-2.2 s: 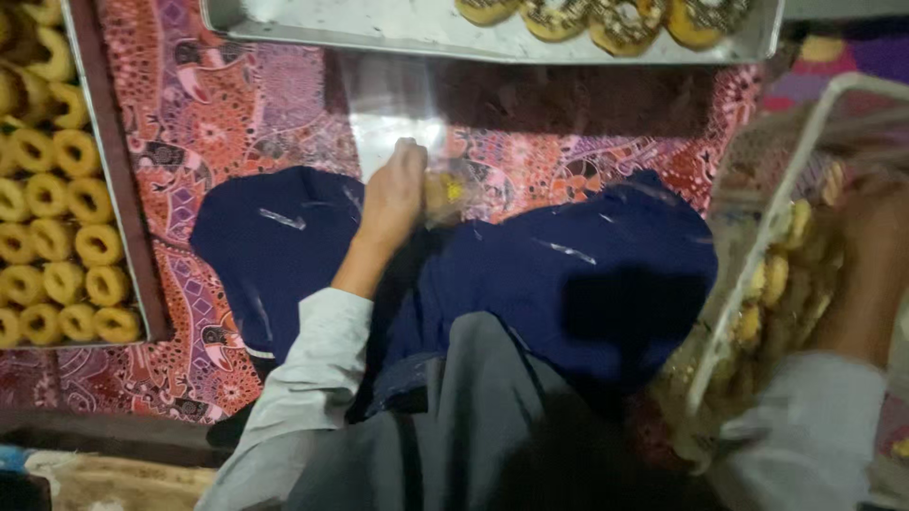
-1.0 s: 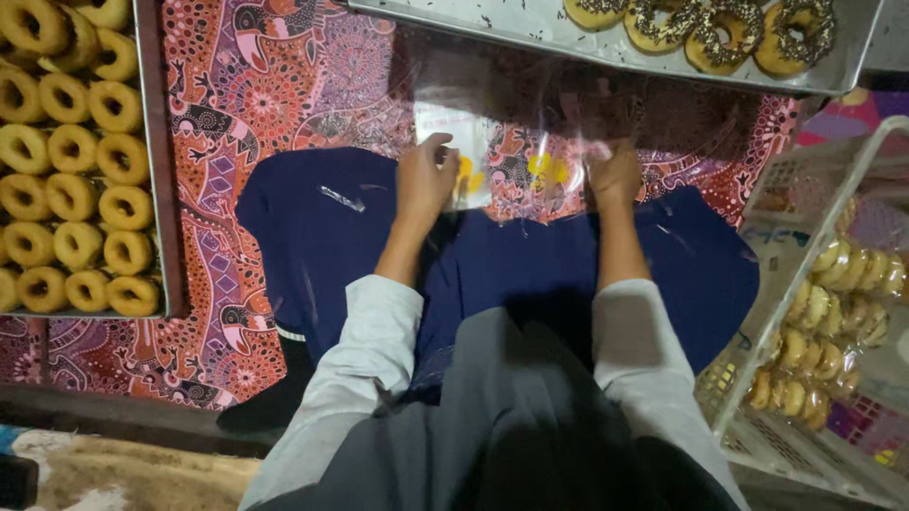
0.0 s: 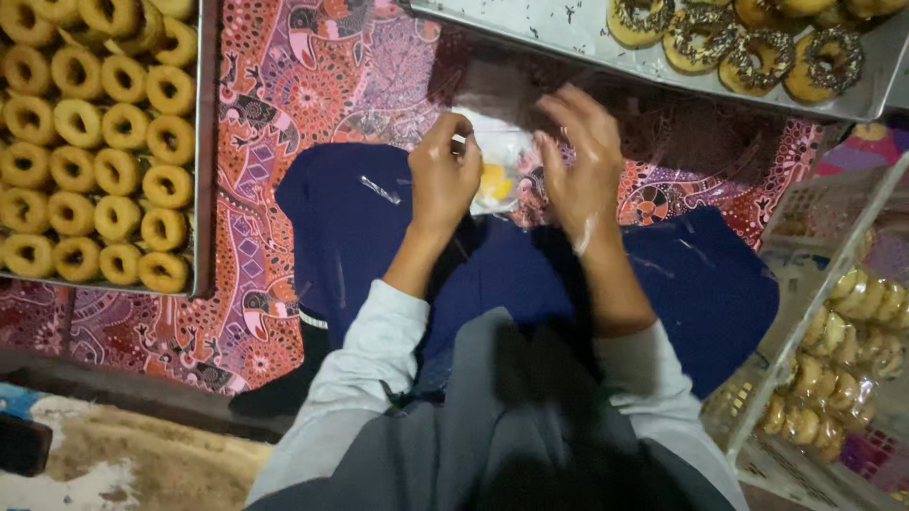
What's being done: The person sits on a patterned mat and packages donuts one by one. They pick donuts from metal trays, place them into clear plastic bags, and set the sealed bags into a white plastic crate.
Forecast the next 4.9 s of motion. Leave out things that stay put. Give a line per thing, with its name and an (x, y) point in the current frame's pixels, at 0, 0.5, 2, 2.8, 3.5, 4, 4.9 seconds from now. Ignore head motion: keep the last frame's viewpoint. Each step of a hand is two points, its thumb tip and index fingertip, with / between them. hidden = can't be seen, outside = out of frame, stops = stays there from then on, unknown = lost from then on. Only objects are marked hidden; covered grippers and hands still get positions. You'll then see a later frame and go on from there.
chocolate sprinkle donut: (639, 18) (639, 18) (538, 142) (397, 275) (374, 280) (394, 255) (537, 196)
clear plastic bag with yellow logo: (500, 139) (480, 122) (425, 99) (400, 265) (372, 261) (397, 247) (537, 196)
left hand: (474, 145)/(472, 138) (493, 171)/(473, 130) (379, 88)/(411, 75) (382, 252)/(386, 243) (351, 245)/(356, 235) (339, 233)/(367, 225) (468, 210)/(457, 186)
right hand: (527, 158)/(529, 136) (507, 169)/(504, 129) (531, 167)/(547, 103) (411, 254)/(404, 233) (414, 184)/(410, 168) (412, 229)/(394, 221) (555, 170)/(550, 164)

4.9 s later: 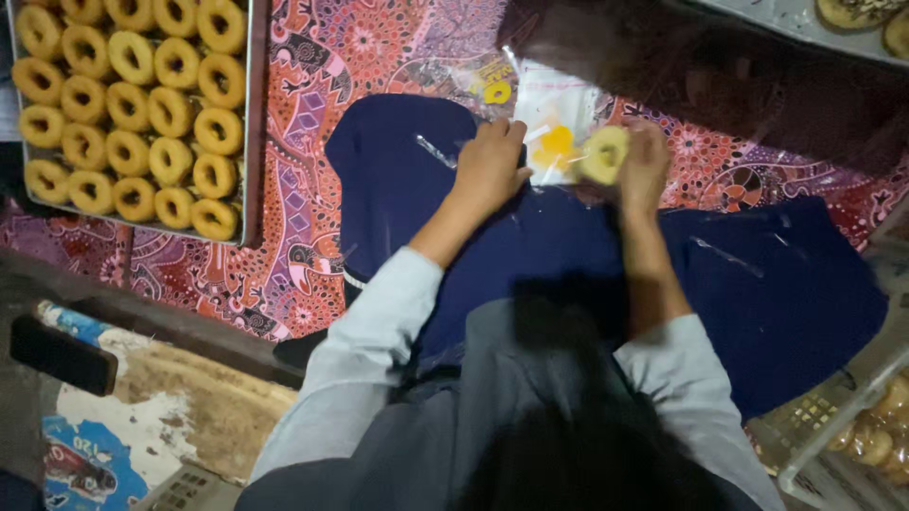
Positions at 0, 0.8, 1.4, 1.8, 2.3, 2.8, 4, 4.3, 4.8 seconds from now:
chocolate sprinkle donut: hidden hidden hidden outside (519, 52) (472, 199) (408, 263) (414, 260) (413, 208)
clear plastic bag with yellow logo: (493, 87) (561, 82) (542, 54) (471, 26) (506, 27) (475, 193) (411, 243) (416, 245) (421, 190)
left hand: (524, 166)/(515, 137) (525, 94)/(522, 86) (528, 28)/(518, 14) (419, 9)/outside (467, 29)/outside (473, 193)/(467, 170) (400, 178)/(423, 177) (416, 182)/(428, 176) (407, 200)/(396, 175)
right hand: (629, 126)/(624, 117) (587, 113)/(589, 89) (641, 54)/(642, 44) outside (521, 100)/(559, 20) (481, 182)/(484, 159) (429, 211)/(420, 202) (422, 191)/(404, 168) (459, 217)/(458, 179)

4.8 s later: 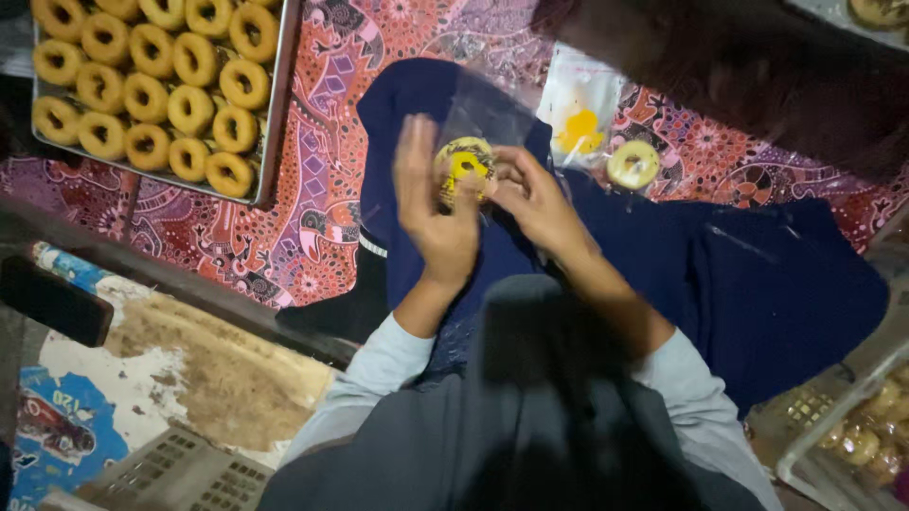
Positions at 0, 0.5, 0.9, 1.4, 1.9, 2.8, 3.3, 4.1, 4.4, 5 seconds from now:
chocolate sprinkle donut: (464, 170) (454, 145) (549, 159) (608, 156) (667, 152) stops
chocolate sprinkle donut: (881, 10) (881, 10) (881, 10) (881, 10) (881, 10) outside (658, 93) (577, 56) (599, 55) (549, 94)
clear plastic bag with yellow logo: (473, 153) (457, 135) (550, 159) (608, 155) (667, 151) stops
clear plastic bag with yellow logo: hidden hidden hidden (590, 121) (595, 81) (590, 16) (549, 11) (561, 25) (575, 24) (529, 71)
left hand: (450, 168)/(440, 144) (415, 162)/(421, 165) (534, 163)/(520, 169) (577, 102)/(587, 90) (555, 49)/(527, 1) outside outside (586, 54)/(603, 40) (600, 126)/(546, 58) (570, 164)/(561, 110)
right hand: (490, 197)/(491, 160) (492, 137)/(493, 139) (570, 158)/(576, 147) (651, 120)/(686, 98) (632, 54)/(631, 41) (833, 20)/outside (649, 137)/(690, 64) (589, 91)/(620, 24) (583, 85)/(619, 19) (559, 114)/(564, 56)

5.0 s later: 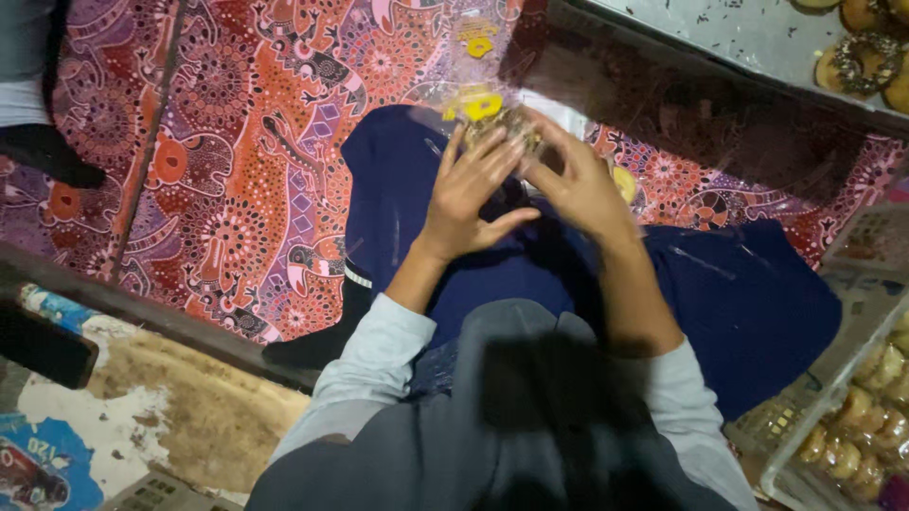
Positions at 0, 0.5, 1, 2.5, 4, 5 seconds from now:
chocolate sprinkle donut: (501, 139) (439, 212) (431, 212) (650, 168) hidden hidden
clear plastic bag with yellow logo: (486, 118) (449, 192) (439, 193) (647, 169) hidden hidden
clear plastic bag with yellow logo: (477, 43) (477, 43) (477, 43) (477, 43) (477, 43) (593, 98)
left hand: (527, 199)/(515, 152) (429, 173)/(435, 167) (413, 175)/(416, 159) (618, 150)/(606, 139) (563, 118)/(568, 106) (594, 83)/(590, 81)
right hand: (516, 155)/(517, 105) (454, 197)/(453, 189) (501, 167)/(498, 141) (652, 169)/(662, 165) outside (626, 79)/(631, 56)

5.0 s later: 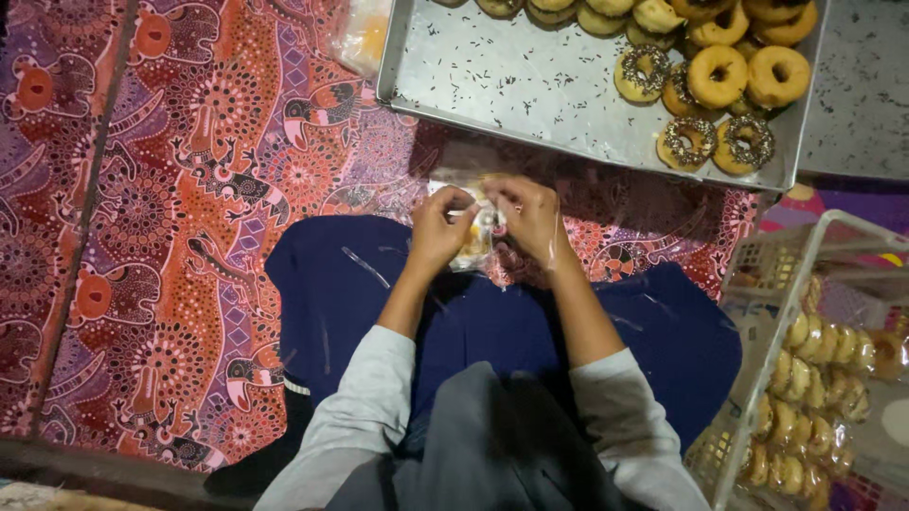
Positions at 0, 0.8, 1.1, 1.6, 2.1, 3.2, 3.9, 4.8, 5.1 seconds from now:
chocolate sprinkle donut: (643, 74) (643, 74) (643, 74) (533, 142) (435, 216) (304, 331) (321, 296) (578, 238) (578, 238)
clear plastic bag with yellow logo: (483, 206) (489, 165) (485, 189) (417, 163) (429, 184) (327, 305) (328, 288) (578, 238) (578, 238)
clear plastic bag with yellow logo: hidden hidden hidden (480, 187) (480, 187) (480, 187) (480, 187) (480, 187) (508, 207)
left hand: (472, 204)/(468, 202) (489, 215)/(485, 174) (467, 164)/(460, 154) (381, 153)/(393, 147) (420, 192)/(450, 164) (329, 292)/(335, 280) (314, 306)/(323, 310) (473, 213)/(478, 204) (507, 204)/(480, 178)
right hand: (494, 201)/(494, 183) (498, 216)/(492, 184) (527, 200)/(520, 189) (540, 177)/(566, 138) (443, 224)/(458, 171) (359, 250)/(345, 229) (381, 280)/(377, 278) (538, 210)/(543, 209) (520, 201)/(520, 199)

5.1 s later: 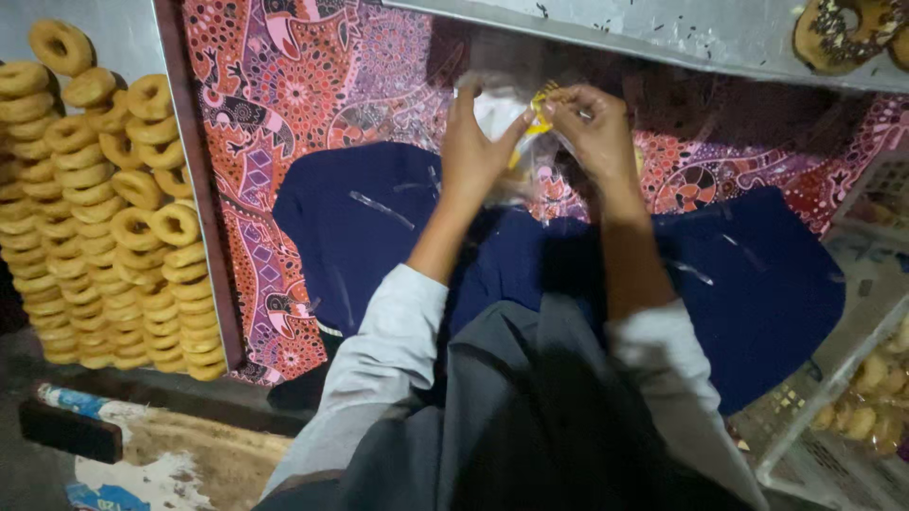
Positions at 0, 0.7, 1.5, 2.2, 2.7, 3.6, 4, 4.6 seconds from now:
chocolate sprinkle donut: hidden hidden hidden hidden hidden (643, 76) (658, 114) (382, 291)
clear plastic bag with yellow logo: (537, 114) (596, 151) (589, 136) (591, 79) (633, 43) (589, 23) (652, 84) (387, 261)
left hand: (531, 115)/(493, 79) (555, 171)/(547, 121) (587, 182)/(568, 112) (571, 94)/(578, 76) (632, 16)/outside outside (648, 177)/(644, 142) (349, 257)/(367, 248)
right hand: (552, 104)/(553, 100) (621, 130)/(615, 117) (605, 121)/(603, 100) (637, 146)/(649, 109) (660, 106)/(667, 78) (626, 141)/(728, 74) (648, 152)/(716, 98) (389, 270)/(392, 263)

